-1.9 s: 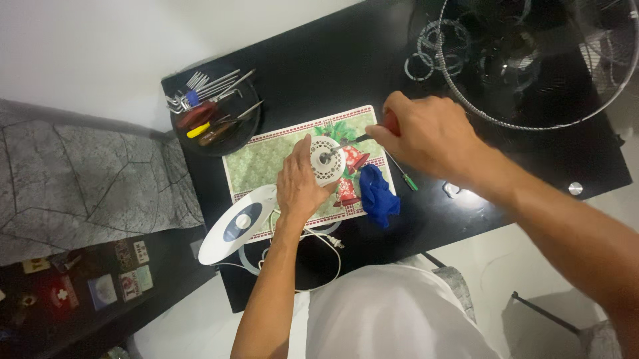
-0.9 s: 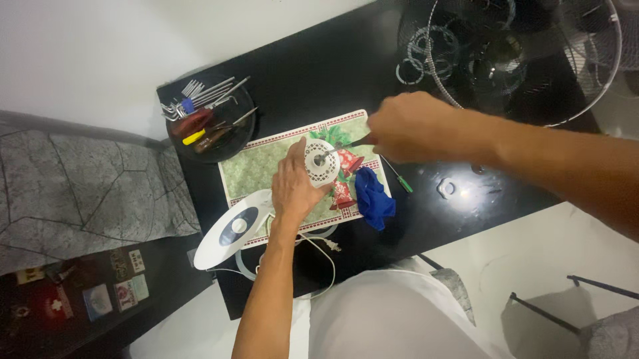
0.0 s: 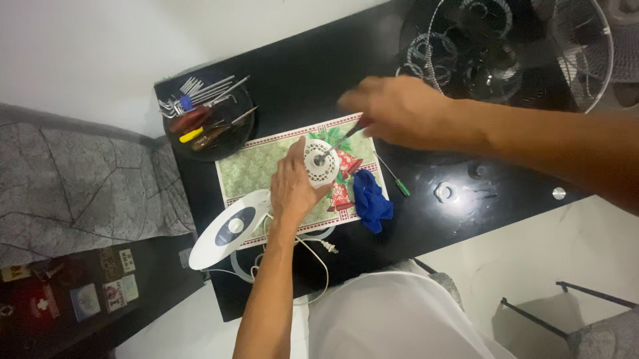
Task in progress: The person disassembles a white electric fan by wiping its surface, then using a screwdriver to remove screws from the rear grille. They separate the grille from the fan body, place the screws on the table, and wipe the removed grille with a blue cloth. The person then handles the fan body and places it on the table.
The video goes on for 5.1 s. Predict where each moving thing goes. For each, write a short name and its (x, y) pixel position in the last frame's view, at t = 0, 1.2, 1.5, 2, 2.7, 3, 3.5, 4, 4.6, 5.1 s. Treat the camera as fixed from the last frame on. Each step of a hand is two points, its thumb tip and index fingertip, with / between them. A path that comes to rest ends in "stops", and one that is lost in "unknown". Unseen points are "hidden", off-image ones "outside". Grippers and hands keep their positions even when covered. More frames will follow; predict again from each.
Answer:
red-handled screwdriver: (362, 124) (355, 133) (354, 132) (359, 129) (354, 132) (362, 127) (349, 133) (361, 128) (359, 125) (353, 126)
right hand: (362, 133)/(355, 102) (357, 130)/(366, 106) (372, 134)/(348, 128) (364, 130)/(377, 120) (377, 141)/(373, 126) (372, 135)/(358, 107) (377, 130)/(372, 118) (361, 119)/(383, 124) (360, 117)/(373, 98) (356, 119)/(371, 95)

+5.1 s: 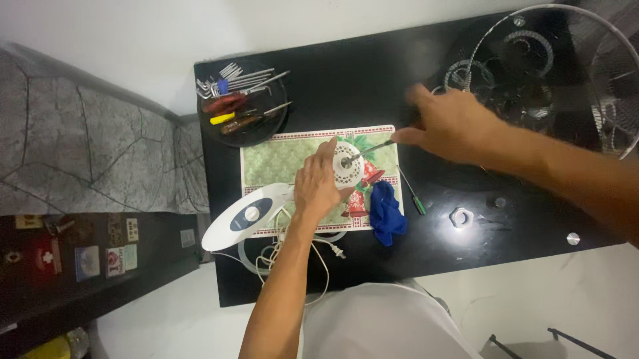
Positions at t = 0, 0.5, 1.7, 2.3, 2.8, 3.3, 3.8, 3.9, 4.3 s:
right hand: (398, 135)/(416, 116) (403, 145)/(394, 123) (397, 155)/(380, 124) (394, 159)/(374, 135) (419, 143)/(399, 135) (414, 142)/(394, 107) (399, 145)/(387, 130) (394, 146)/(385, 112) (396, 155)/(378, 129)

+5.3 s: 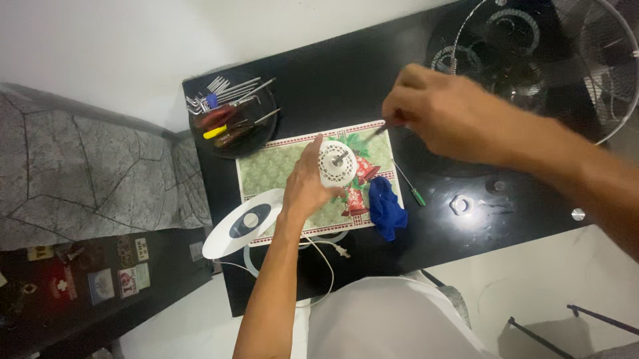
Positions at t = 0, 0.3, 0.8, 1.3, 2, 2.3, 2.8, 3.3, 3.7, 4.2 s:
red-handled screwdriver: (384, 128) (376, 142) (357, 146) (354, 151) (349, 156) (350, 152) (350, 146) (352, 148) (342, 148) (337, 152)
left hand: (344, 197)/(317, 138) (344, 195)/(313, 135) (347, 194)/(314, 135) (346, 192)/(313, 134) (347, 189)/(322, 133) (342, 166)/(335, 157) (338, 168)/(329, 161) stops
right hand: (401, 124)/(391, 117) (393, 144)/(384, 133) (365, 148)/(363, 139) (363, 147)/(381, 137) (363, 161)/(350, 148) (355, 162)/(336, 159) (347, 163)/(362, 140) (360, 166)/(348, 135) (361, 168)/(333, 146) (363, 154)/(332, 144)

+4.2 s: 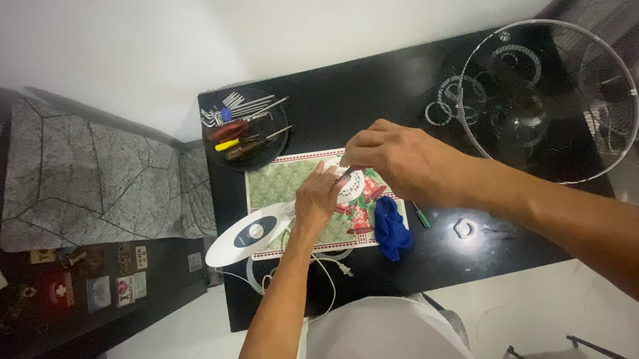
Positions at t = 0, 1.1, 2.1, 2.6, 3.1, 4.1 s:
red-handled screwdriver: (351, 170) (384, 175) (362, 169) (355, 172) (355, 169) (364, 166)
right hand: (376, 173)/(347, 161) (388, 177)/(407, 161) (384, 178)/(360, 159) (375, 182)/(359, 168) (378, 168)/(355, 156) (373, 170)/(366, 159)

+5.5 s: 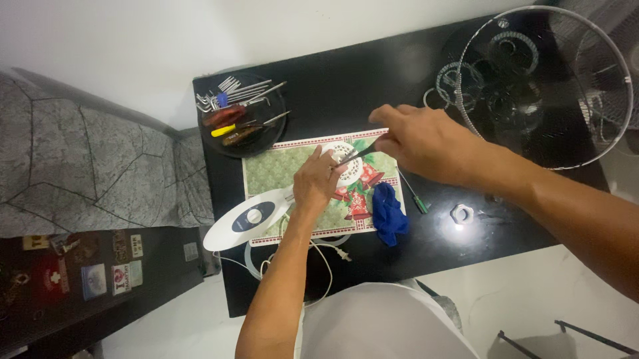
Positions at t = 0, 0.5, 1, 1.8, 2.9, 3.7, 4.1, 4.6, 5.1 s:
red-handled screwdriver: (370, 149) (364, 144) (364, 149) (368, 148) (386, 152) (390, 154) (372, 169) (387, 161) (395, 150)
left hand: (345, 167)/(335, 162) (344, 164)/(335, 161) (344, 166)/(333, 164) (342, 165)/(337, 161) (352, 186)/(334, 147) (355, 187)/(338, 143) (353, 189)/(334, 139) stops
right hand: (381, 150)/(377, 122) (372, 154)/(376, 125) (372, 147)/(373, 124) (373, 152)/(363, 136) (403, 151)/(398, 147) (394, 159)/(400, 146) (395, 176)/(396, 167) (396, 165)/(402, 156) (402, 143)/(408, 132)

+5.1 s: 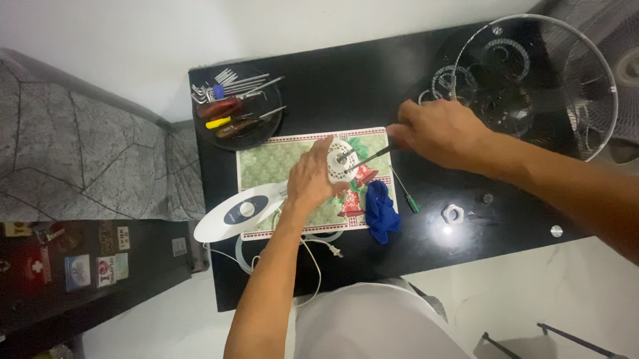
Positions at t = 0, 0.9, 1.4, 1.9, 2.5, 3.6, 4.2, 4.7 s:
right hand: (397, 141)/(403, 130) (383, 151)/(379, 113) (396, 151)/(387, 107) (414, 147)/(405, 106) (415, 131)/(419, 101) (409, 134)/(421, 109) (405, 147)/(414, 113) (413, 134)/(411, 108)

